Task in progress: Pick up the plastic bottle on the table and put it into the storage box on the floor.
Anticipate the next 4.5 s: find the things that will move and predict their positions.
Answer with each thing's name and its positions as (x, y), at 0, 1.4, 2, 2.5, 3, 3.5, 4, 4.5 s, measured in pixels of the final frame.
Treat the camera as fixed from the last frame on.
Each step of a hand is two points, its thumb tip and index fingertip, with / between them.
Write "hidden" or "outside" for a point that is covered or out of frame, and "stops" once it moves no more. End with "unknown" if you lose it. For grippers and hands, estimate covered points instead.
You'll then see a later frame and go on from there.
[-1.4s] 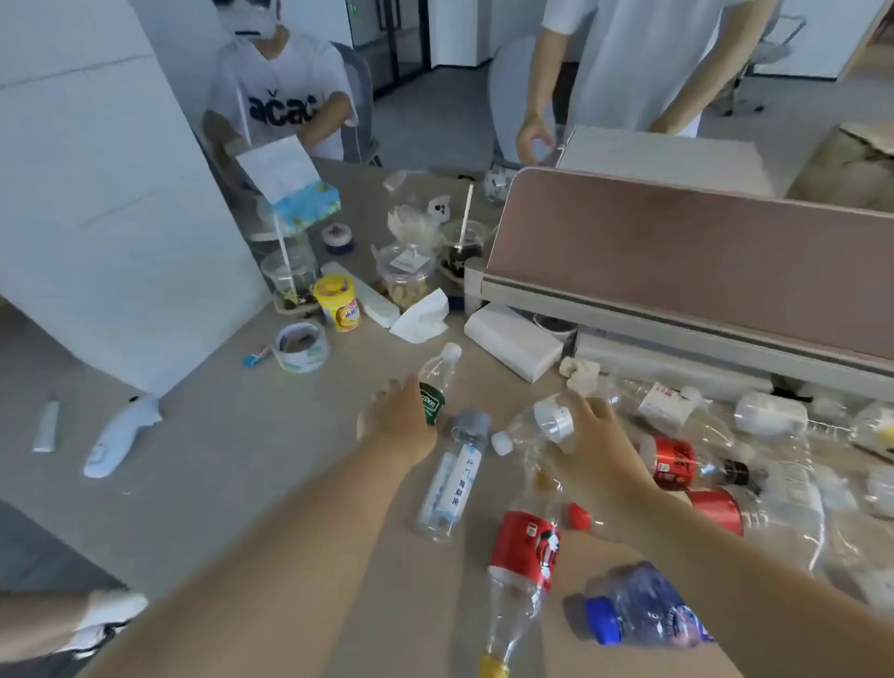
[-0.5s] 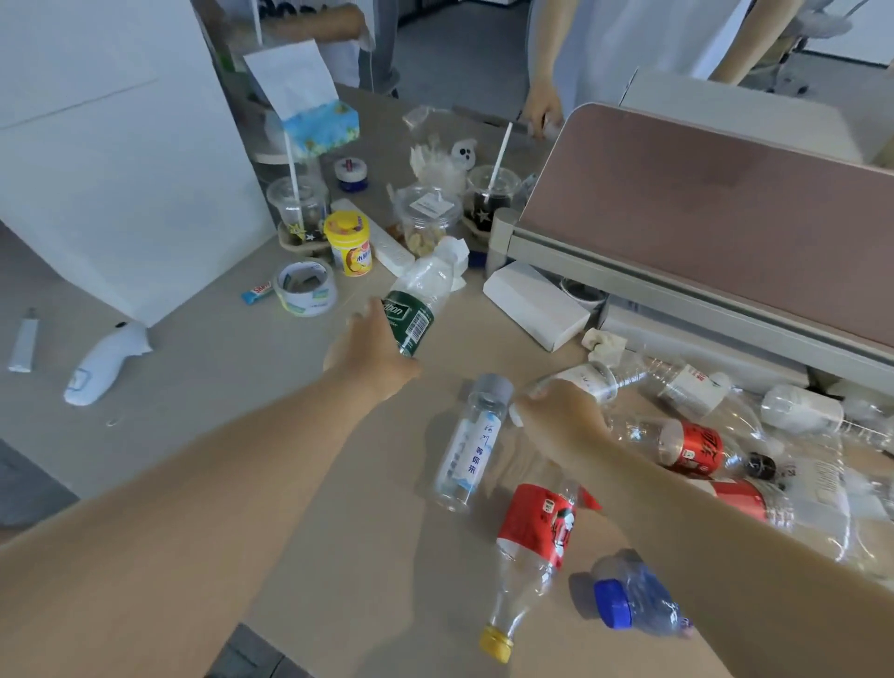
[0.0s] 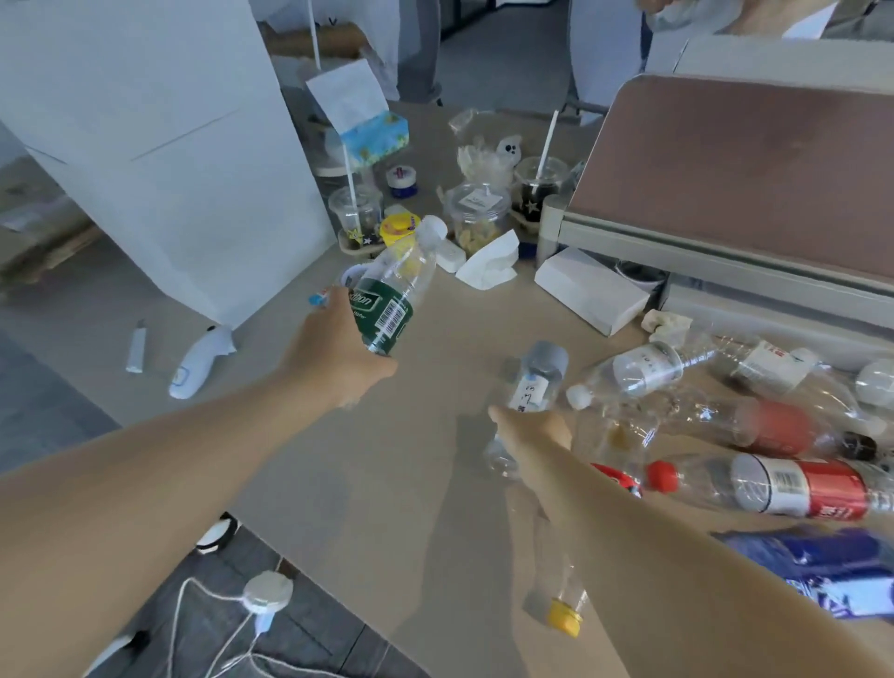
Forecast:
green-label water bottle: (383, 305) hidden outside stops

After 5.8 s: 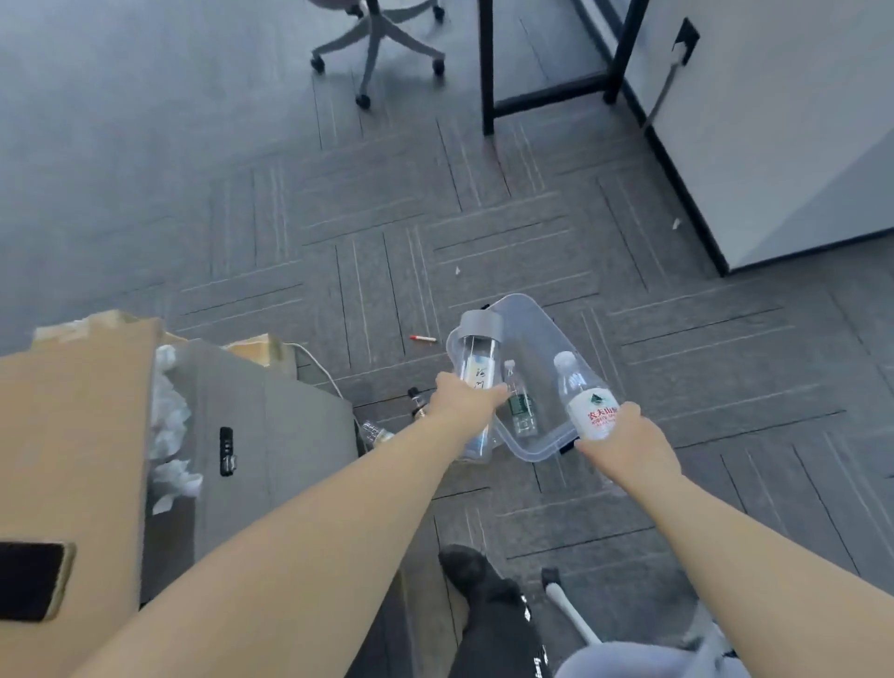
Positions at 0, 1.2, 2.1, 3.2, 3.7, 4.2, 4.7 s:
water bottle with white, red and green label: (590, 408) (547, 389) stops
clear bottle with plain white label: outside outside outside outside outside outside (424, 481)
water bottle with white, red and green label: outside outside outside outside outside (184, 649) (637, 508)
left hand: (503, 382)/(448, 379) (142, 423)/(101, 408) outside outside outside outside (466, 507)/(401, 484)
right hand: (576, 443)/(617, 427) (279, 360)/(299, 332) outside outside outside outside (604, 563)/(658, 524)

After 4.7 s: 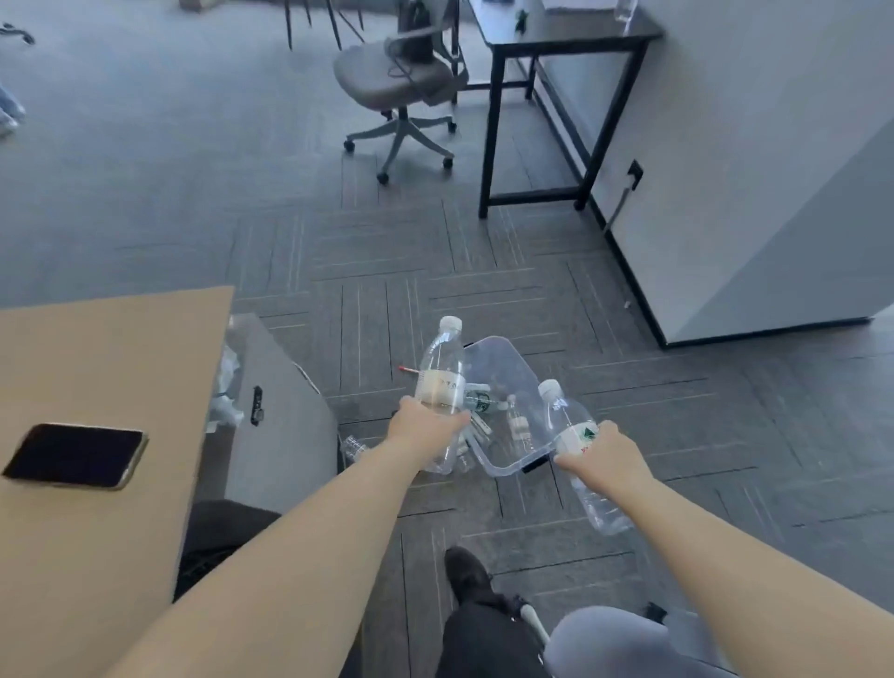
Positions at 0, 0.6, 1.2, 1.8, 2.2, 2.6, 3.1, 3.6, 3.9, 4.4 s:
clear bottle with plain white label: (441, 390) (449, 390) (489, 436) stops
left hand: (470, 405)/(419, 404) (483, 363)/(439, 362) (407, 362)/(357, 356) outside outside outside outside outside outside outside
right hand: (556, 459)/(593, 443) (559, 368)/(578, 367) (501, 355)/(519, 351) (37, 546)/(81, 482) outside outside outside outside outside outside

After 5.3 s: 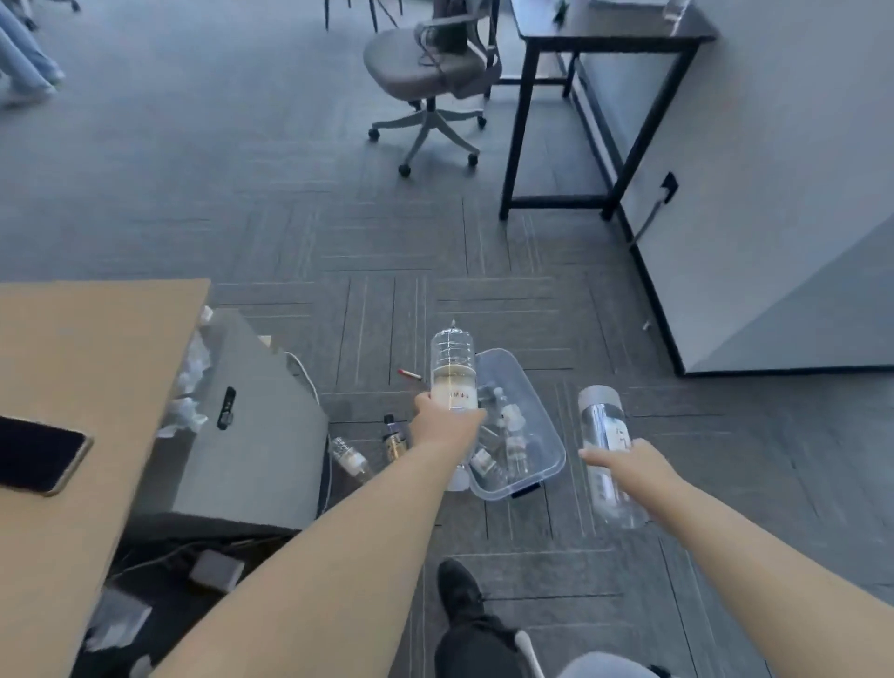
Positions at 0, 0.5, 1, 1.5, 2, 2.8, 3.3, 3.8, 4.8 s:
clear bottle with plain white label: (454, 393) (493, 372) hidden hidden hidden hidden hidden hidden hidden
clear bottle with wide grey cap: (610, 454) (561, 387) (464, 422) hidden hidden hidden hidden hidden hidden
blue drink bottle: outside outside outside outside outside hidden hidden outside (408, 425)
red-capped water bottle: outside outside outside outside outside outside outside outside (560, 420)
left hand: (483, 409)/(435, 400) (449, 370)/(395, 360) (286, 386)/(233, 379) outside outside unknown
right hand: (580, 453)/(615, 451) (544, 398)/(575, 382) (427, 375)/(451, 343) outside outside outside outside outside (540, 427)/(570, 404)

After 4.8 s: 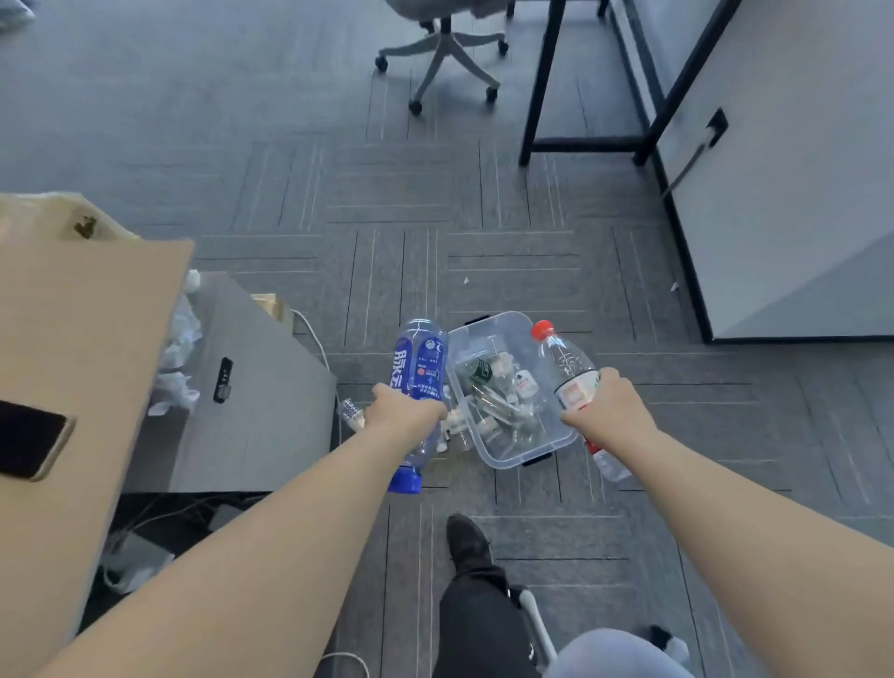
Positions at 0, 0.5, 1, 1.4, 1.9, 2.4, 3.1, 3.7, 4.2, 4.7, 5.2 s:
blue drink bottle: (416, 396) (454, 389) (516, 418) stops
red-capped water bottle: (578, 396) (505, 439) stops
cola bottle with yellow cap: outside outside outside outside outside outside hidden hidden outside (294, 404) (483, 386)
cola bottle with black cap: outside outside outside outside outside outside outside outside outside (555, 546) (640, 415)
left hand: (443, 410)/(395, 397) (501, 374)/(449, 363) (376, 368)/(326, 356) outside unknown
right hand: (560, 416)/(595, 390) (590, 393)/(619, 371) (516, 353)/(538, 325) (91, 459)/(123, 377) outside outside outside outside outside (498, 543)/(558, 492) (603, 389)/(645, 386)

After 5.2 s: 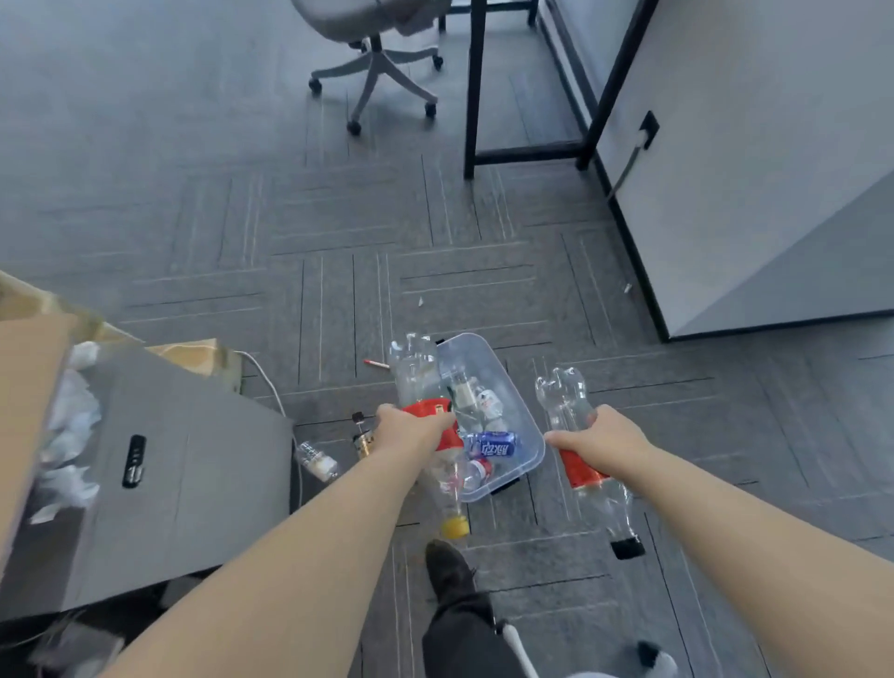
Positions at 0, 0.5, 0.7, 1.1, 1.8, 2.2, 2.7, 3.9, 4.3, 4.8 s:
cola bottle with yellow cap: (432, 426) (489, 424) (489, 424) (489, 424) hidden hidden hidden hidden hidden hidden
cola bottle with black cap: (584, 456) (551, 401) (492, 390) (387, 438) hidden hidden hidden hidden hidden hidden
left hand: (452, 413)/(394, 409) (386, 401)/(344, 398) (351, 412)/(313, 406) (169, 494)/(133, 482) unknown
right hand: (542, 434)/(588, 422) (511, 383)/(558, 373) (488, 366)/(533, 348) (365, 416)/(406, 389) unknown

